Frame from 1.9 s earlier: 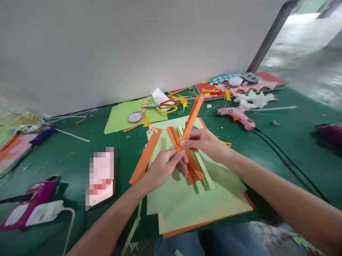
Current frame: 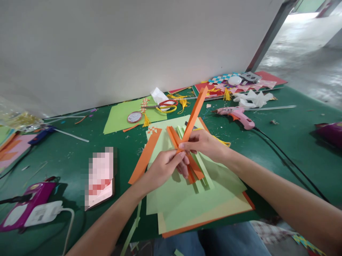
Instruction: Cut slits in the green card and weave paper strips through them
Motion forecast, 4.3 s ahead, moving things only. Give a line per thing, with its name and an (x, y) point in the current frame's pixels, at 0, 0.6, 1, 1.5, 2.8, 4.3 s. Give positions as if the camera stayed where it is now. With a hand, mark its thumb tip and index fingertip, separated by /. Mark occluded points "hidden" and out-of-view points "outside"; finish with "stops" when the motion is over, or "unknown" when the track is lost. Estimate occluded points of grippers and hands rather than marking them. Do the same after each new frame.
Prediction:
long orange paper strip: (193, 119) (195, 118) (194, 117) (196, 115) (200, 115) (194, 113)
left hand: (186, 151)/(187, 166) (185, 152)/(188, 166) (186, 152)/(188, 166) (186, 152)/(188, 165) (183, 152)/(186, 170) (180, 149)/(179, 165)
right hand: (178, 146)/(185, 151) (178, 142)/(187, 149) (178, 149)/(182, 154) (178, 145)/(185, 152) (178, 143)/(186, 150) (181, 154)/(184, 158)

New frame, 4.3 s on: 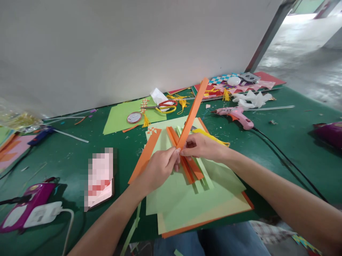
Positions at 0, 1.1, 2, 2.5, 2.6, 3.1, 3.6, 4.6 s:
long orange paper strip: (193, 114) (189, 122) (182, 135) (183, 138) (183, 138) (185, 137) (183, 134) (180, 146)
right hand: (181, 155)/(183, 159) (185, 147)/(186, 148) (182, 149)/(183, 150) (180, 149)/(183, 151) stops

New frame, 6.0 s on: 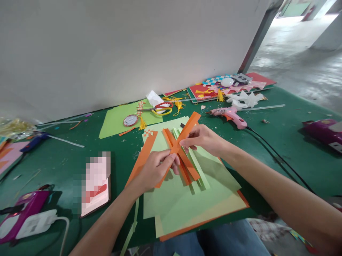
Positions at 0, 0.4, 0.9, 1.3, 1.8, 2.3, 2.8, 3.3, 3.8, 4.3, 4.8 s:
long orange paper strip: (176, 148) (171, 159) (169, 165) (168, 167) (166, 177) (165, 183) (165, 184) (161, 186) (164, 182) stops
right hand: (179, 144)/(184, 149) (175, 147)/(181, 151) (175, 150)/(179, 152) (180, 143)/(185, 145) (177, 147)/(184, 148) (174, 150)/(180, 154) (175, 150)/(181, 155) (174, 145)/(183, 150) (172, 150)/(178, 153) (172, 151)/(179, 154) (178, 153)/(178, 156)

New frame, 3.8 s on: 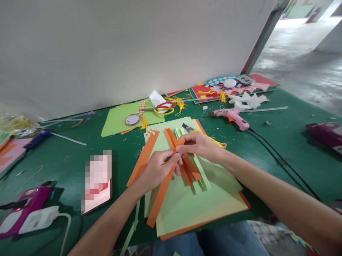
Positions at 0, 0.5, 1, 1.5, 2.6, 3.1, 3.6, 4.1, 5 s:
long orange paper strip: (166, 181) (166, 180) (166, 179) (165, 182) (165, 184) (194, 188) (196, 192) (198, 191) (193, 175)
left hand: (181, 154)/(181, 167) (181, 154)/(181, 167) (180, 151)/(179, 166) (182, 155)/(180, 169) (181, 154)/(182, 166) (179, 149)/(173, 165) (180, 151)/(179, 160) (181, 151)/(178, 161) (171, 142)/(170, 152)
right hand: (175, 149)/(180, 153) (175, 151)/(181, 154) (180, 153)/(181, 155) (185, 150)/(185, 150) (178, 149)/(180, 151) (180, 152)/(181, 153) (179, 149)/(181, 152) (180, 151)/(183, 154) (179, 154)/(184, 154)

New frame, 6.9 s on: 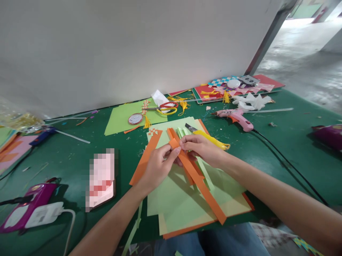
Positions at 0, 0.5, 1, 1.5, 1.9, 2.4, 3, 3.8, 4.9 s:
long orange paper strip: (196, 178) (195, 177) (190, 170) (182, 158) (177, 152) (171, 146) (155, 134) (147, 134) (167, 141)
left hand: (182, 149)/(173, 161) (180, 146)/(174, 161) (172, 142)/(170, 156) (173, 139)/(171, 151) (171, 140)/(171, 152) (178, 146)/(179, 157) (161, 134)/(163, 144) (168, 138)/(168, 141) (165, 149)/(167, 147)
right hand: (180, 146)/(183, 150) (181, 149)/(183, 151) (181, 153)/(186, 154) (182, 154)/(186, 154) (183, 152)/(188, 154) (182, 152)/(186, 154) (183, 151)/(187, 153) (176, 148)/(181, 155) (180, 135)/(183, 153)

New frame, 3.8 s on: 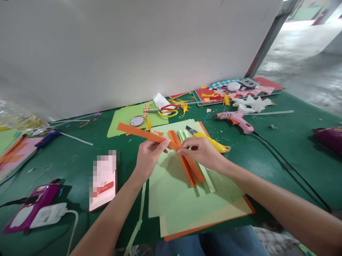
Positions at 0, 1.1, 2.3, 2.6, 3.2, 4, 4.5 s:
long orange paper strip: (149, 136) (168, 143) (179, 159) (178, 158) (140, 136) (182, 148) (179, 151)
left hand: (170, 140)/(169, 143) (166, 151)/(169, 149) (179, 148)/(174, 158) (175, 145)/(169, 157) (140, 128)/(139, 137) (175, 146)/(181, 148) (183, 151)/(184, 159)
right hand: (177, 150)/(182, 157) (181, 137)/(185, 155) (182, 154)/(182, 156) (184, 158)/(184, 160) (184, 161)/(185, 161) (181, 141)/(191, 153) (177, 143)/(186, 160)

